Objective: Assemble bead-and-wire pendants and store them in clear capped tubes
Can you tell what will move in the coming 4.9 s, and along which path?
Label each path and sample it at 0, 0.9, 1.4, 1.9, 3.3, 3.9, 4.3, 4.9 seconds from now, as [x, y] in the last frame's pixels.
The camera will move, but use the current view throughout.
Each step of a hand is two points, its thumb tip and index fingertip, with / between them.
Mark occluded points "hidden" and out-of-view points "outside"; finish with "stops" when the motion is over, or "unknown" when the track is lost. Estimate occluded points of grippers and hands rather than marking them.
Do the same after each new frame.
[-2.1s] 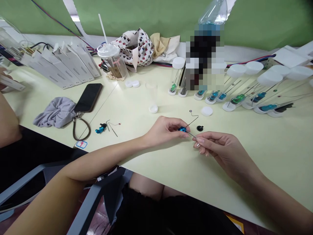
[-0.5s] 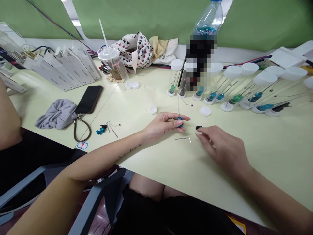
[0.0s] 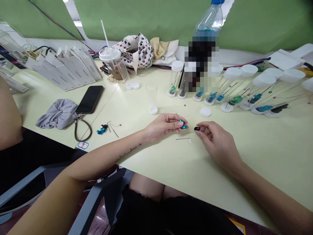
blue metal piece with bent wire: [183, 125] [185, 128] [186, 129] [188, 133] stops
black knob screw: [197, 129] [197, 137] [198, 136] [196, 139] [194, 135] [193, 137] [193, 137] [195, 137]
left hand: [185, 124]/[187, 124] [187, 128]/[185, 125] [187, 128]/[184, 126] [188, 134]/[187, 131] [189, 133]/[190, 130] [190, 135]/[189, 131] stops
right hand: [199, 131]/[198, 129] [199, 137]/[191, 137] [195, 138]/[197, 137] [193, 142]/[195, 142] [203, 145]/[191, 142] [203, 147]/[191, 143] [200, 146]/[192, 142] [196, 141]/[194, 139]

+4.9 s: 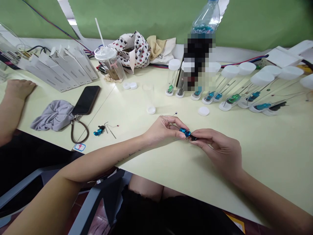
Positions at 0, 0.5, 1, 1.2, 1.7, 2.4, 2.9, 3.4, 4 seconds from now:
left hand: [188, 138]/[187, 131] [188, 138]/[186, 131] [189, 138]/[187, 131] [188, 138]/[187, 131] [189, 139]/[186, 132] [186, 130]/[181, 127] [187, 132]/[183, 129] stops
right hand: [194, 141]/[192, 139] [193, 141]/[194, 136] [194, 138]/[195, 133] [195, 138]/[195, 132] [195, 134]/[193, 127] [192, 139]/[194, 131] [194, 139]/[194, 135] [195, 139]/[193, 134] [192, 135]/[192, 133]

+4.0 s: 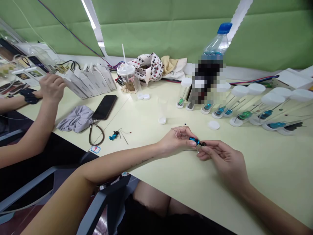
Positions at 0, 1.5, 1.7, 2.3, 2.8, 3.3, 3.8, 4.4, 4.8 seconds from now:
blue metal piece with bent wire: [195, 140] [193, 135] [194, 135] [194, 136] [194, 137] [194, 137] [193, 133] [195, 135] [195, 137]
black knob screw: [203, 144] [202, 139] [202, 140] [202, 141] [202, 141] [202, 142] [201, 137] [202, 140] [202, 140]
left hand: [199, 145]/[194, 140] [198, 138]/[194, 136] [198, 139]/[194, 136] [198, 140]/[194, 137] [198, 142]/[194, 137] [198, 140]/[194, 137] [197, 135]/[191, 133] [199, 140]/[195, 137] [200, 142]/[196, 138]
right hand: [204, 147]/[203, 146] [202, 141]/[201, 142] [201, 140]/[200, 141] [203, 141]/[200, 143] [204, 141]/[199, 144] [205, 139]/[199, 148] [203, 139]/[202, 134] [203, 141]/[202, 141] [204, 140]/[201, 143]

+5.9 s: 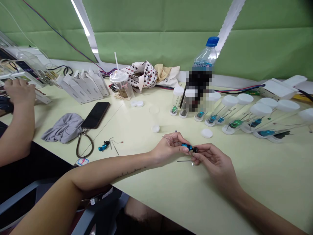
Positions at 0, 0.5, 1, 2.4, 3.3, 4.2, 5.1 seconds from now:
left hand: [191, 150]/[186, 146] [192, 152]/[187, 148] [192, 150]/[187, 147] [194, 158]/[190, 152] [192, 153]/[189, 149] stops
right hand: [196, 153]/[196, 151] [196, 152]/[194, 155] [196, 152]/[196, 148] [199, 150]/[195, 163] [198, 152]/[195, 153] [197, 152]/[194, 152] [196, 152]/[195, 150]

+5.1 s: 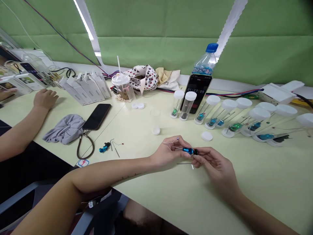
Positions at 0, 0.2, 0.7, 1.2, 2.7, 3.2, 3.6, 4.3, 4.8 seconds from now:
right hand: [197, 155]/[195, 152] [197, 154]/[194, 155] [195, 155]/[195, 149] [196, 154]/[193, 155] [208, 151]/[209, 149] [208, 151]/[207, 147] [197, 155]/[197, 148] [196, 157]/[197, 153] [196, 157]/[196, 154]

